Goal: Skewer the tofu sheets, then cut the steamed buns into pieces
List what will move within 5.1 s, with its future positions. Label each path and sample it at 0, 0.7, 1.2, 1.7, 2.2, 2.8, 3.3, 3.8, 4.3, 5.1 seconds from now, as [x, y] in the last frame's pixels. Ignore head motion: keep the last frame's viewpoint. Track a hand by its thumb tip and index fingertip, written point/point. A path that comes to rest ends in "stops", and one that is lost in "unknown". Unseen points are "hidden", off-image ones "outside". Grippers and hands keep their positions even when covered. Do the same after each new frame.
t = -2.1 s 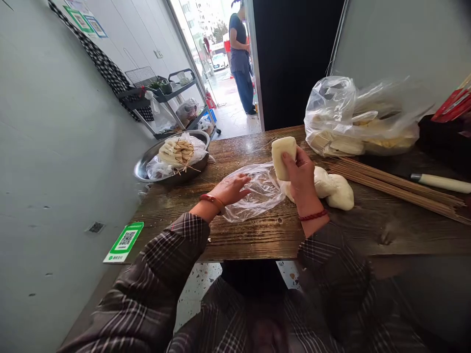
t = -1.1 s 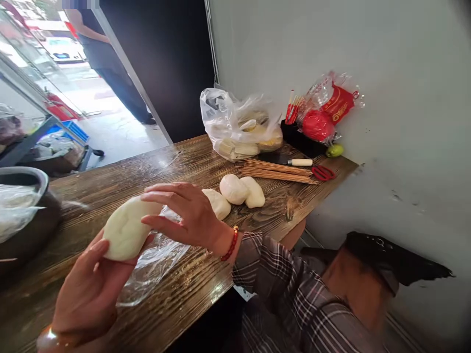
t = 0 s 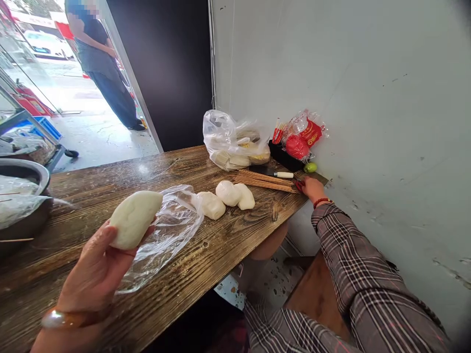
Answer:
white steamed bun: [135, 219] [126, 238] [127, 237] [136, 245] [130, 248] [128, 249] [135, 253] [138, 252] [136, 248] [142, 247]
red-handled scissors: [297, 183] [212, 235] [163, 250] [157, 247] [166, 239] [165, 259] [132, 274] [133, 277] [140, 268] [210, 231]
left hand: [118, 229]/[128, 203] [108, 244]/[122, 225] [104, 248]/[122, 227] [134, 248]/[142, 227] [126, 247]/[137, 229] [123, 249]/[138, 233] [135, 256]/[144, 231] [140, 253]/[150, 231] [131, 246]/[139, 228] [151, 239]/[148, 227]
right hand: [303, 186]/[303, 183] [225, 238]/[218, 218] [182, 264]/[173, 234] [181, 259]/[169, 231] [193, 246]/[185, 224] [202, 255]/[192, 234] [182, 268]/[171, 240] [179, 273]/[167, 241] [188, 266]/[176, 238] [233, 217]/[229, 216]

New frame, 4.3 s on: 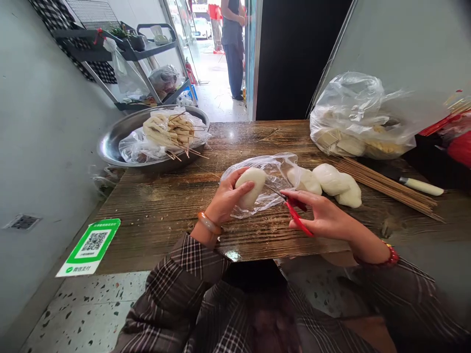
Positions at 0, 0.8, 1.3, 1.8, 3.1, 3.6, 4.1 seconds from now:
red-handled scissors: [289, 205] [339, 205] [318, 218] stops
cleaver with cream handle: [400, 180] [400, 180] hidden hidden [273, 188] [266, 189] [258, 187]
left hand: [252, 183]/[252, 172] [261, 184]/[254, 174] [263, 185]/[256, 178] [261, 195]/[256, 178] [251, 198]/[250, 184] stops
right hand: [283, 221]/[276, 193] [332, 200]/[323, 196] unknown

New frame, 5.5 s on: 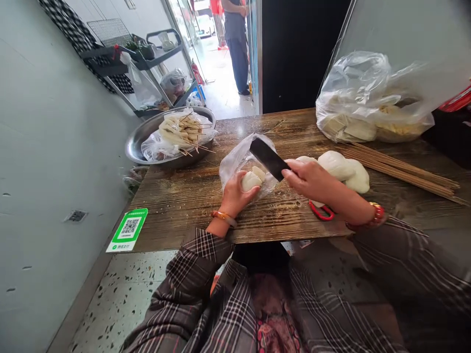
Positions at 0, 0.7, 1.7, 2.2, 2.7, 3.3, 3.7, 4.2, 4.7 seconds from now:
white steamed bun: [251, 181] [250, 182] [235, 183] [241, 184] [242, 183] [240, 182] [242, 182] [239, 182] [242, 181]
cleaver with cream handle: [274, 163] [280, 173] hidden hidden [378, 159] [285, 194] [290, 196] [284, 197] [283, 180]
left hand: [258, 188]/[248, 175] [256, 189]/[249, 177] [224, 174]/[239, 167] [236, 181]/[244, 170] [238, 181]/[241, 170] [238, 178]/[240, 170] [240, 177]/[241, 168] [237, 176]/[238, 167] [244, 179]/[242, 169]
right hand: [282, 175]/[289, 183] [290, 183]/[299, 192] unknown

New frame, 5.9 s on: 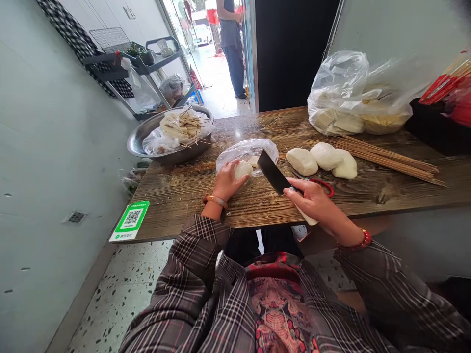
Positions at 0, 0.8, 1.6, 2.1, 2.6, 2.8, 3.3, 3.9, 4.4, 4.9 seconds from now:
white steamed bun: [243, 171] [237, 164] [246, 170] [252, 174] [246, 166] [249, 171] [250, 173] [247, 170] [244, 167] [248, 165]
cleaver with cream handle: [280, 180] [340, 168] [330, 188] [324, 200] [306, 185] [293, 181] [279, 177] [274, 160] [277, 155] [280, 163]
left hand: [249, 177]/[242, 162] [238, 172]/[231, 158] unknown
right hand: [284, 191]/[276, 183] [343, 175]/[338, 184] unknown

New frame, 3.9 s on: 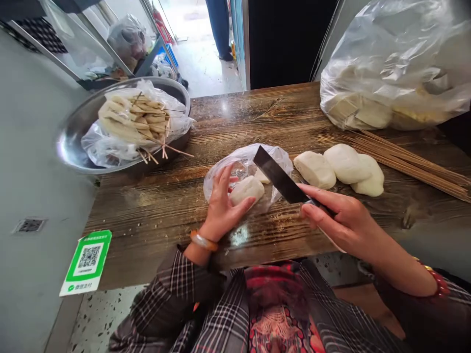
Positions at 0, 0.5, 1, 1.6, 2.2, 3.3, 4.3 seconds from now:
cleaver with cream handle: [288, 185] [285, 167] [298, 192] [267, 188] [263, 191] [257, 190] [256, 186]
left hand: [254, 199]/[235, 165] [246, 194]/[220, 161] [247, 195]/[241, 178] [246, 195]/[243, 184] [244, 196]/[243, 184] [244, 198]/[243, 190] [247, 205]/[243, 192]
right hand: [303, 210]/[291, 188] [296, 171]/[290, 173] [309, 208]/[293, 196] [291, 209]/[280, 200] [282, 211]/[274, 201] [274, 206]/[268, 200] [266, 194]/[264, 200]

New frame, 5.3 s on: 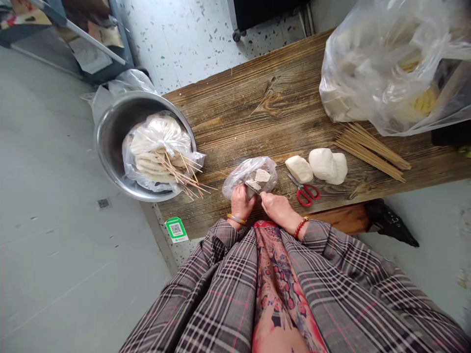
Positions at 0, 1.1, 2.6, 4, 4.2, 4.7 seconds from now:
cleaver with cream handle: [256, 192] [258, 189] [260, 201] [256, 199] stops
right hand: [264, 200]/[265, 201] [268, 198]/[266, 197] [270, 215]/[265, 205] [265, 211]/[264, 206] [264, 208]/[263, 206] [260, 205]/[261, 205]

